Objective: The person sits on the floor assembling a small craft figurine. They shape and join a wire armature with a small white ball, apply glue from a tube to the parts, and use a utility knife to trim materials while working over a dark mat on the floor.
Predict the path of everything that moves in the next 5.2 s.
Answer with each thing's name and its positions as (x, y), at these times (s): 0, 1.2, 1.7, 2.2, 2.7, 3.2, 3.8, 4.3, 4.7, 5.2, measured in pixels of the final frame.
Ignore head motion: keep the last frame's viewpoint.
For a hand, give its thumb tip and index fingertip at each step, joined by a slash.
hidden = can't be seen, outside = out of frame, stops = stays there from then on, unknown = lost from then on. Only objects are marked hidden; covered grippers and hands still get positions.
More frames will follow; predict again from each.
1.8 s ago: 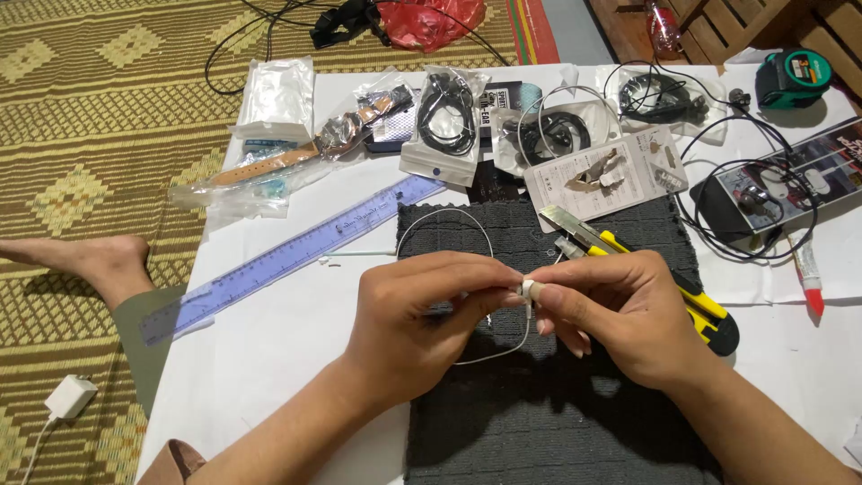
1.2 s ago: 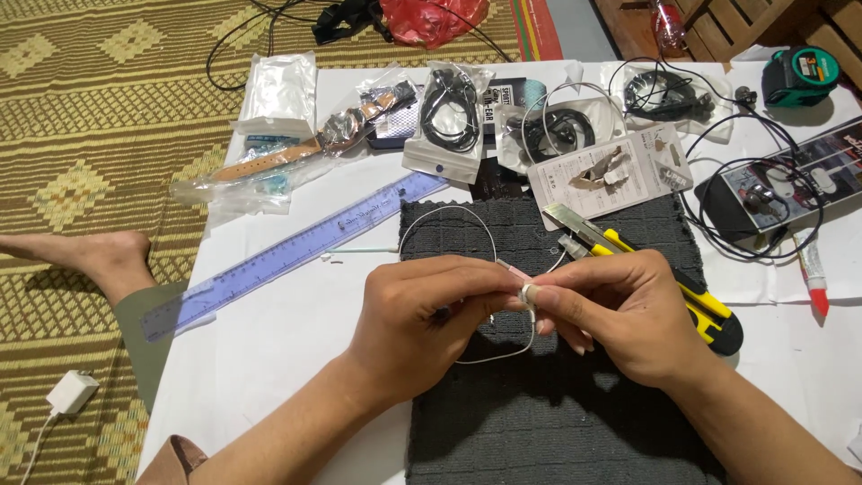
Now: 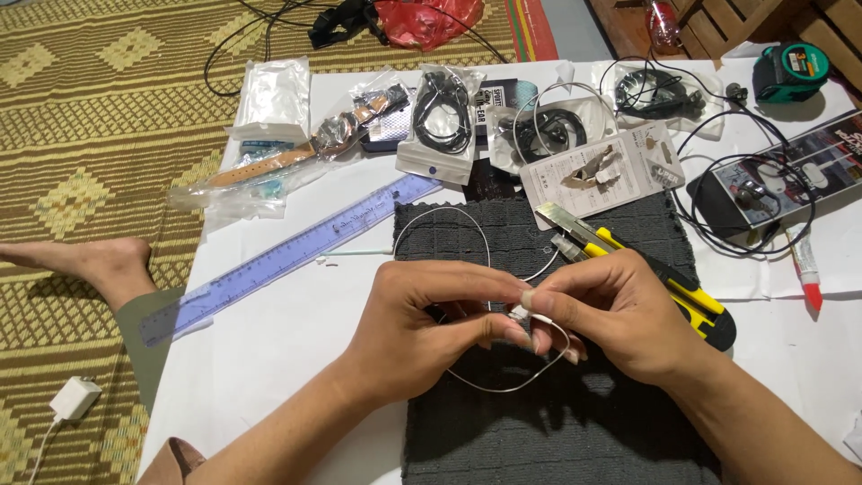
white earbud with thin white wire: (521, 310) (519, 304) (513, 296) (526, 305) (525, 305) (509, 286) (505, 264) (504, 272) (507, 278) (509, 287)
small yellow and white glue tube: (803, 259) (803, 259) (803, 259) (803, 259) (803, 259) (803, 259) (803, 259) (812, 235) (797, 243) (592, 258)
red glue tube cap: (812, 296) (812, 296) (812, 296) (812, 296) (812, 296) (812, 296) (812, 296) (806, 298) (804, 299) (587, 310)
left hand: (518, 334)/(530, 299) (525, 328)/(516, 294) (517, 314)/(506, 292) (527, 330)/(516, 297) (520, 319)/(514, 293) (503, 309)/(501, 284) (506, 286)/(505, 261) (507, 291)/(501, 269) (509, 298)/(504, 276) (507, 307)/(503, 284)
right hand: (535, 305)/(526, 321) (530, 300)/(505, 292) (538, 301)/(512, 302) (541, 302)/(523, 320) (534, 302)/(525, 318) (518, 302)/(522, 311) (615, 232)/(608, 215) (819, 248)/(839, 216) (786, 271)/(787, 228) (583, 272)/(583, 261)

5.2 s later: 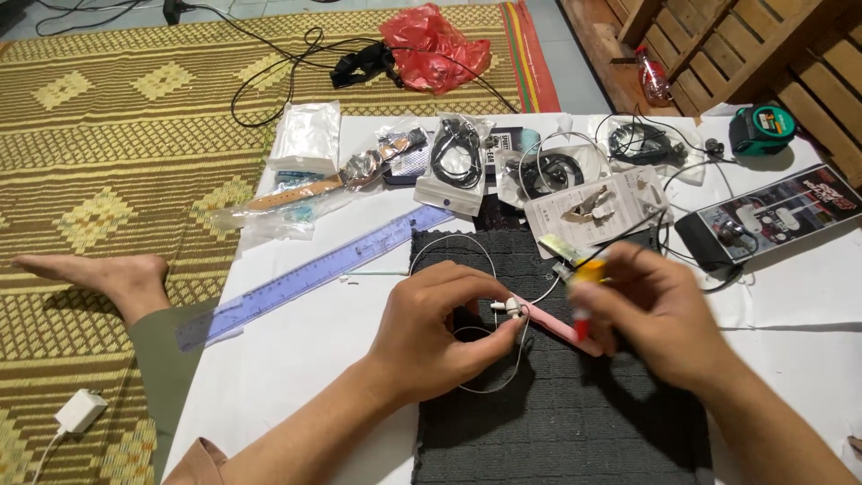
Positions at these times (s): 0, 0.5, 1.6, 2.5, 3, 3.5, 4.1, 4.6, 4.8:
small yellow and white glue tube: (586, 283) (744, 290) (574, 281) (580, 293) (569, 298) (561, 311) (555, 322) (561, 302) (564, 298)
red glue tube cap: (582, 329) hidden (530, 309) (532, 313) (519, 315) (516, 313) (514, 318) (492, 305) (483, 300)
left hand: (510, 325)/(508, 304) (513, 323)/(510, 304) (513, 326)/(506, 309) (504, 339)/(496, 324) (519, 328)/(513, 312) (509, 314)/(507, 309) (508, 312)/(498, 325) (479, 269)/(461, 295) (481, 282)/(454, 285)
right hand: (580, 298)/(579, 288) (738, 296)/(762, 298) (576, 284)/(573, 279) (572, 301)/(574, 293) (560, 316)/(563, 302) (554, 329)/(550, 319) (549, 340)/(552, 331) (559, 322)/(560, 308) (560, 322)/(561, 304)

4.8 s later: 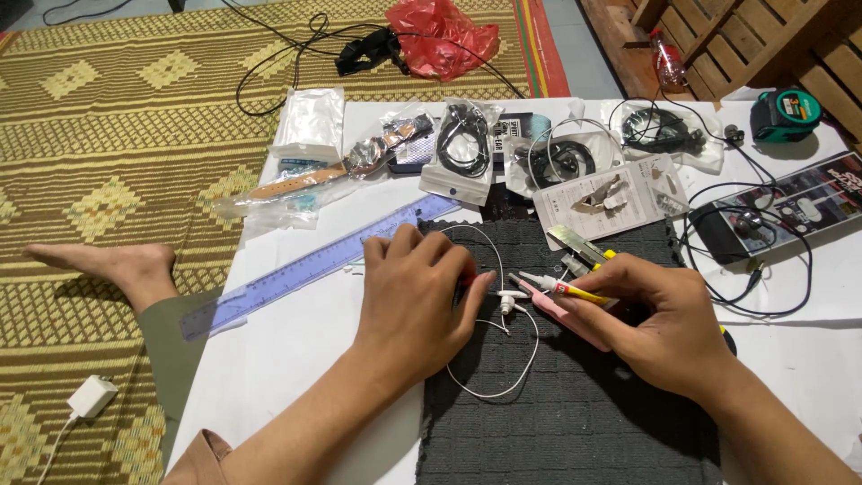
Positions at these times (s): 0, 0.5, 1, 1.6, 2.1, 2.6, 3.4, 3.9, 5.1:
small yellow and white glue tube: (576, 291) (578, 291) (600, 305) (597, 313) (597, 317) (597, 317) (603, 314) (601, 312) (609, 301)
red glue tube cap: (492, 293) (471, 280) hidden hidden hidden hidden hidden hidden hidden
left hand: (488, 273)/(460, 276) (506, 324)/(508, 307) (513, 310)/(510, 287) (523, 318)/(518, 296) (525, 326)/(522, 302) (523, 324)/(523, 301) (522, 323)/(517, 299) (522, 327)/(515, 298) (518, 316)/(514, 295)
right hand: (570, 315)/(571, 297) (568, 310)/(573, 297) (581, 320)/(590, 307) (577, 328)/(586, 321) (577, 334)/(583, 329) (577, 331)/(582, 327) (583, 327)/(587, 320) (581, 326)/(584, 322) (593, 316)/(602, 304)

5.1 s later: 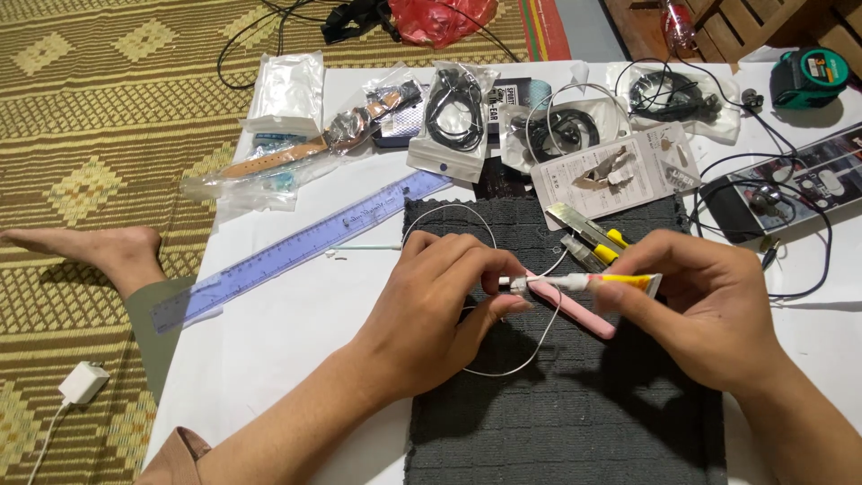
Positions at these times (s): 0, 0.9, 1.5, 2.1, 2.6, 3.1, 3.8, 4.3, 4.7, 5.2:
small yellow and white glue tube: (620, 283) (601, 313) (617, 287) (601, 302) (606, 299) (601, 301) (609, 300) (609, 299) (603, 302) (604, 303)
right hand: (602, 299)/(612, 287) (591, 330)/(598, 326) (602, 302)/(603, 295) (580, 318)/(582, 313) (583, 315)/(585, 309) (576, 320)/(581, 312) (585, 317)/(587, 309) (584, 314)/(586, 306) (580, 318)/(582, 313) (581, 319)/(583, 313)

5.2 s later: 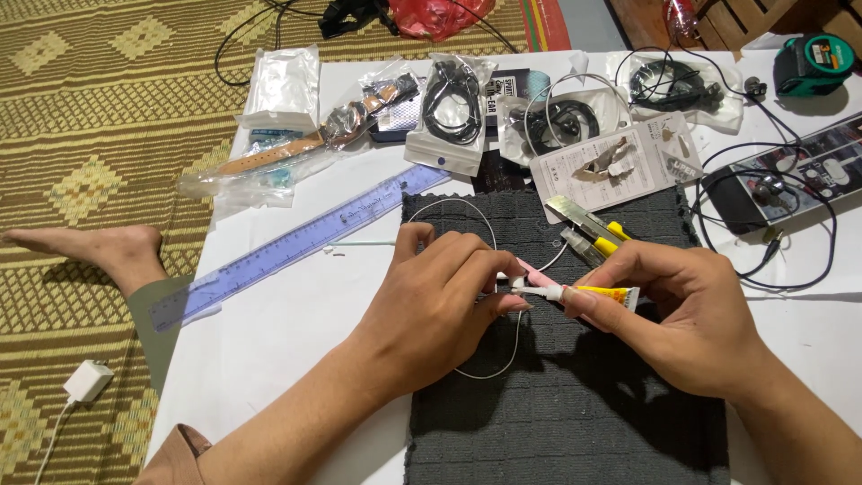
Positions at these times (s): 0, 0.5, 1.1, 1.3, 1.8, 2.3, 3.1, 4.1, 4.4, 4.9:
white earbud with thin white wire: (517, 283) (515, 280) (511, 270) (510, 269) (507, 271) (496, 248) (537, 201) (616, 162) stops
small yellow and white glue tube: (601, 295) (607, 289) (600, 259) (597, 270) (596, 261) (603, 255) (655, 212) (706, 198) (683, 217) (583, 293)
red glue tube cap: hidden hidden hidden hidden hidden (458, 258) (458, 258) (458, 258) (461, 259) (488, 284)
left hand: (525, 298)/(516, 269) (525, 297)/(519, 268) (519, 293)/(509, 266) (516, 290)/(509, 266) (514, 288)/(507, 265) (505, 263)/(496, 245) (546, 213)/(523, 193) (502, 200)/(484, 207) (469, 274)/(456, 260) (497, 290)/(478, 273)
right hand: (578, 311)/(581, 306) (582, 304)/(586, 297) (619, 258)/(585, 267) (617, 266)/(589, 290) (612, 255)/(592, 284) (617, 256)/(579, 282) (593, 252)/(642, 227) (653, 224)/(666, 218) (622, 241)/(638, 245) (587, 294)/(594, 321)

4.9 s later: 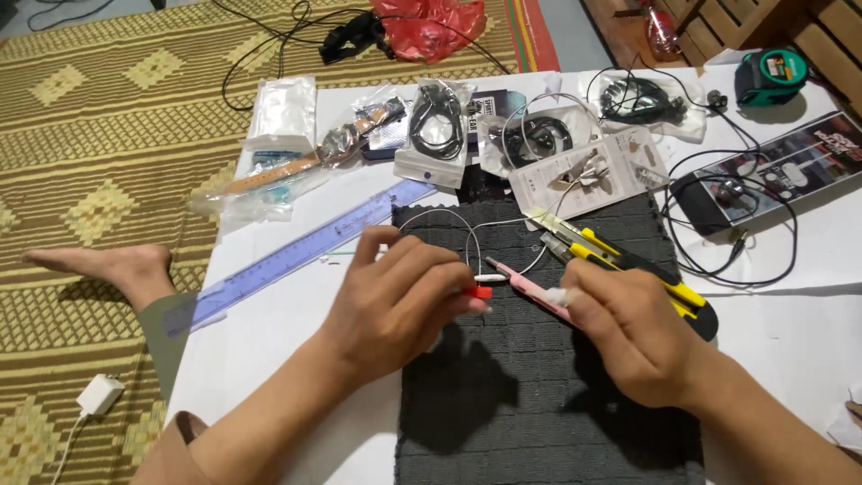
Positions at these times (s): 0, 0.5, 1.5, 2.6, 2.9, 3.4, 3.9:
small yellow and white glue tube: (568, 299) (561, 315) (533, 320) (535, 322) (529, 322) (528, 324) (556, 308)
red glue tube cap: (478, 292) (495, 309) (504, 319) (507, 321) (504, 321) (504, 323) (521, 303)
left hand: (486, 298)/(469, 282) (499, 314)/(484, 296) (507, 328)/(491, 307) (508, 329)/(498, 307) (507, 324)/(493, 308) (508, 326)/(494, 311) (510, 329)/(485, 304)
right hand: (572, 300)/(580, 326) (549, 318)/(563, 338) (536, 318)/(544, 341) (540, 315)/(553, 346) (538, 319)/(541, 337) (537, 326)/(538, 335) (567, 298)/(572, 328)

